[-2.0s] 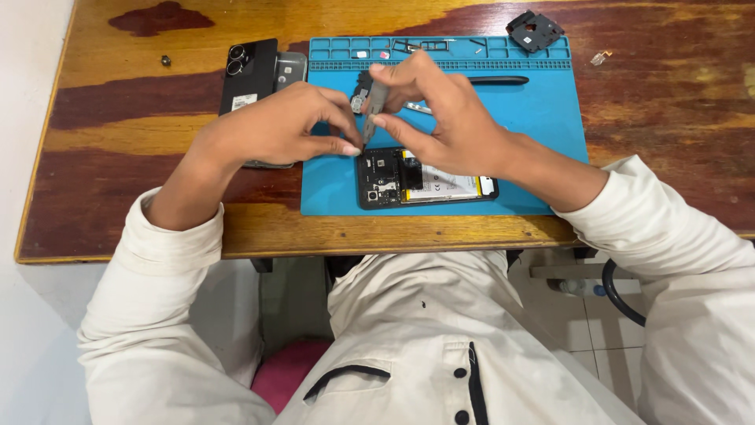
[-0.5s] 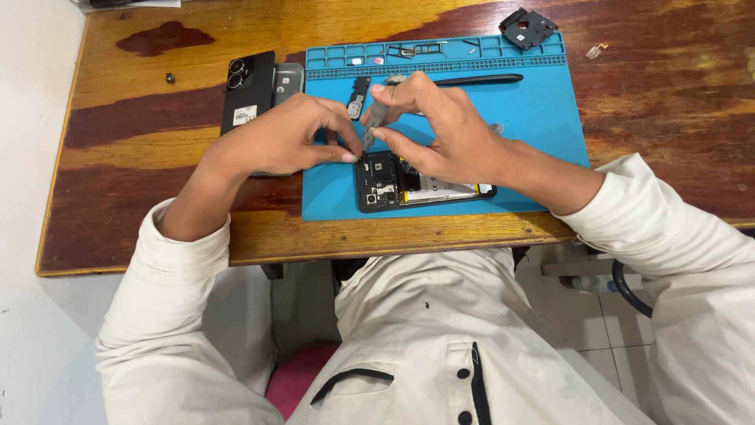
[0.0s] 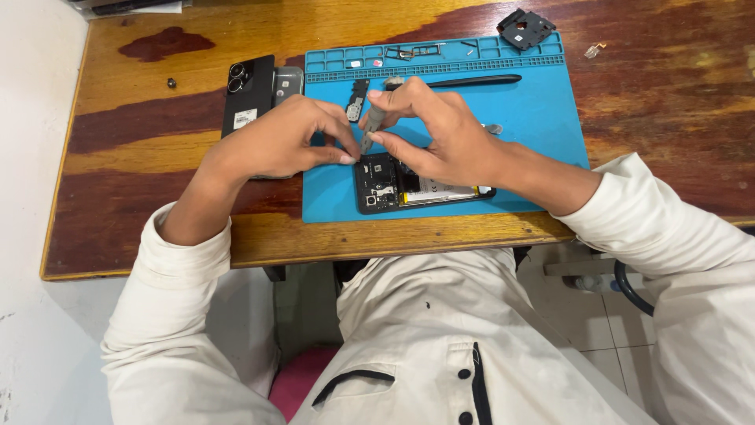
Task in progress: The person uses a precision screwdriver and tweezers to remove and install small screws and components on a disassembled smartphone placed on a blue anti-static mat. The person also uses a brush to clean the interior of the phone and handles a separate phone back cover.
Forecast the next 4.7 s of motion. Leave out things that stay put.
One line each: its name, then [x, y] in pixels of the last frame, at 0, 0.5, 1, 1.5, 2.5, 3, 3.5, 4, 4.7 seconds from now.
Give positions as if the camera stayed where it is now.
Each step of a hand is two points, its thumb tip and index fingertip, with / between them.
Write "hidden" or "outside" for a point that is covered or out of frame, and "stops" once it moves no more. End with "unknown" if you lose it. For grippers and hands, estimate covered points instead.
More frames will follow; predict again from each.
gray precision screwdriver: [373, 120] [373, 118] [372, 122] [372, 120] [373, 122] [371, 121] [378, 116] [376, 118] [354, 124]
left hand: [349, 165]/[356, 158] [348, 163]/[357, 155] [349, 164]/[357, 157] [349, 165]/[355, 156] [352, 174]/[352, 157] [349, 203]/[353, 169] [341, 190]/[346, 161] [342, 192]/[347, 158] [330, 152]/[334, 129]
right hand: [378, 141]/[375, 98] [376, 140]/[373, 96] [377, 140]/[373, 99] [378, 140]/[374, 97] [378, 142]/[375, 100] [377, 142]/[375, 98] [382, 134]/[382, 89] [377, 139]/[373, 92] [372, 150]/[347, 109]

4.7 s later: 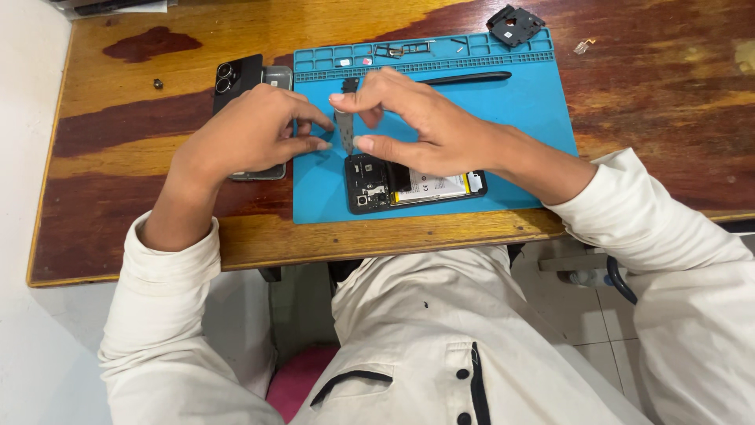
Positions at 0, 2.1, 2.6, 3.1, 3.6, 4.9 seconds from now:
gray precision screwdriver: [344, 123] [467, 22] [449, 67] [443, 67] [444, 66] [459, 115]
left hand: [322, 151]/[326, 128] [381, 82]/[374, 84] [376, 70]/[379, 85] [370, 67]/[372, 87] [372, 70]/[373, 91] [451, 171]/[449, 162]
right hand: [364, 149]/[337, 108] [489, 17]/[489, 2] [453, 77]/[489, 54] [455, 77]/[494, 55] [454, 76]/[494, 54] [467, 125]/[471, 89]

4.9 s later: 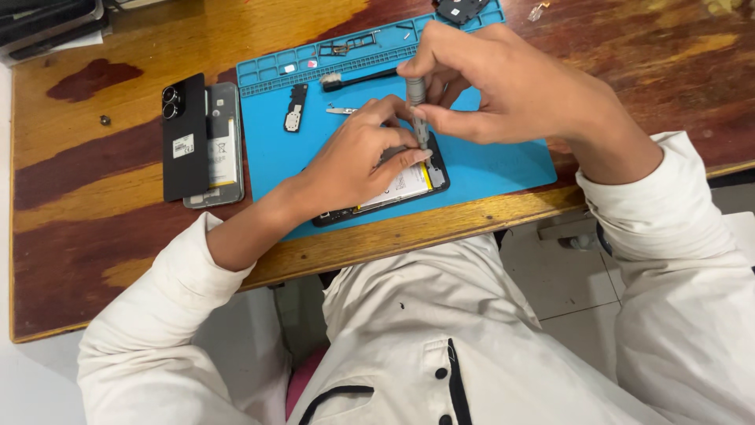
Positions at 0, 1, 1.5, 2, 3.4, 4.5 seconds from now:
gray precision screwdriver: [418, 106] [450, 38] [445, 36] [436, 47] [426, 117] [431, 140]
left hand: [423, 161]/[421, 152] [409, 119]/[404, 124] [357, 67]/[370, 98] [364, 70]/[372, 106] [405, 181]/[423, 167] [315, 101]/[320, 81]
right hand: [428, 114]/[425, 77] [461, 33]/[467, 15] [455, 37]/outside [444, 47]/[486, 10] [435, 119]/[437, 91] [448, 158]/[450, 126]

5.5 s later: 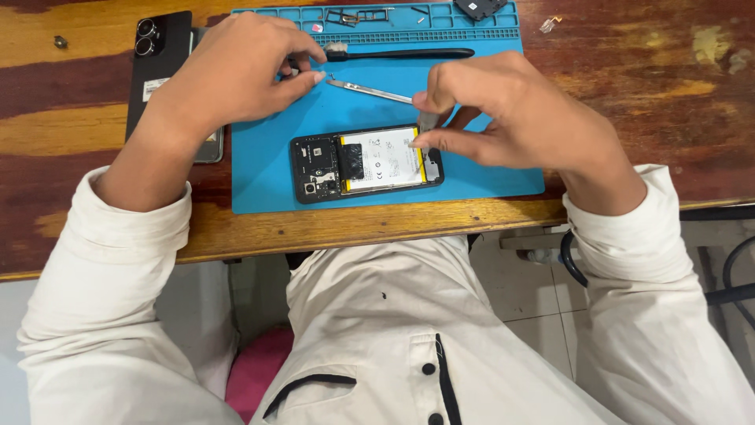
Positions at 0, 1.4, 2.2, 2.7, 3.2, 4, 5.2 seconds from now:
gray precision screwdriver: [427, 122] [414, 143] [428, 108] [438, 82] [442, 83] [443, 88] [445, 92]
left hand: [317, 79]/[316, 58] [364, 136]/[383, 92] [374, 179]/[376, 153] [398, 169]/[400, 161] [389, 159]/[394, 144] [390, 148]/[388, 138] [398, 143]/[391, 136]
right hand: [427, 142]/[444, 113] [425, 164]/[407, 139] [411, 109]/[438, 106] [434, 65]/[458, 64] [436, 57]/[465, 57] [437, 59]/[466, 58] [446, 51]/[473, 55]

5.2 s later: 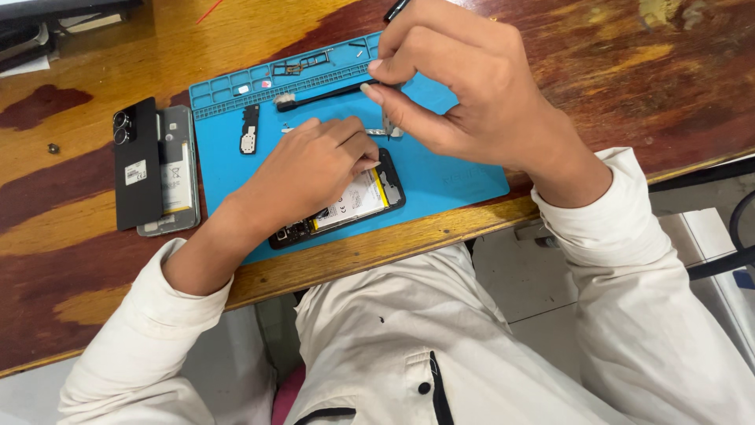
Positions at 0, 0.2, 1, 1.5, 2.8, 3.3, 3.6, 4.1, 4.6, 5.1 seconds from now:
gray precision screwdriver: [388, 118] [389, 114] [390, 112] [391, 114] [391, 132] [389, 138] [394, 146] [402, 127] stops
silver metal pry tool: [373, 132] [373, 132] [373, 132] [373, 132] [373, 132] [373, 132] [373, 132] [373, 132] [346, 128] [346, 128]
left hand: [372, 167]/[364, 161] [372, 165]/[365, 159] [387, 170]/[381, 164] [386, 176]/[380, 170] [375, 189]/[381, 173] [376, 188]/[377, 168] [325, 131]/[322, 117] [268, 104]/[261, 89] [290, 123]/[285, 109] [300, 123]/[287, 118]
right hand: [381, 81]/[403, 80] [393, 76]/[407, 76] [398, 72]/[411, 70] [394, 76]/[409, 74] [377, 113]/[395, 99] [373, 124]/[397, 108] [367, 147]/[380, 130] [397, 158]/[380, 116] [398, 153]/[386, 115] [402, 158]/[374, 125]

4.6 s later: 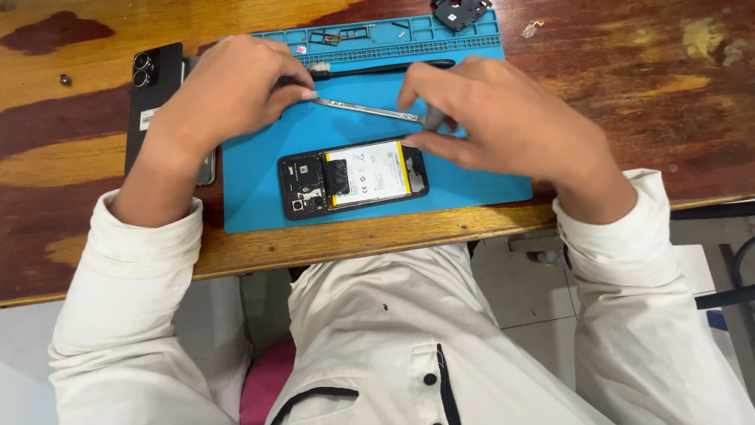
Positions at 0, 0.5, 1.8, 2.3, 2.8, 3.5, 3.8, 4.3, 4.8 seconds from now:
gray precision screwdriver: [433, 118] [430, 120] [437, 115] [437, 109] [439, 102] [436, 111] stops
silver metal pry tool: [372, 110] [373, 110] [397, 107] stops
left hand: [312, 96]/[309, 81] [322, 98]/[309, 90] [309, 94]/[296, 88] [310, 96]/[297, 92] [309, 99]/[301, 90] [314, 101]/[308, 85] [378, 187]/[385, 133] [389, 220]/[406, 134] [395, 214]/[407, 138]
right hand: [421, 143]/[416, 102] [426, 149]/[407, 110] [406, 140]/[412, 111] [425, 129]/[404, 91] [425, 119]/[411, 82] [425, 128]/[412, 101] [419, 125]/[415, 99] [420, 131]/[411, 104] [425, 131]/[418, 106]

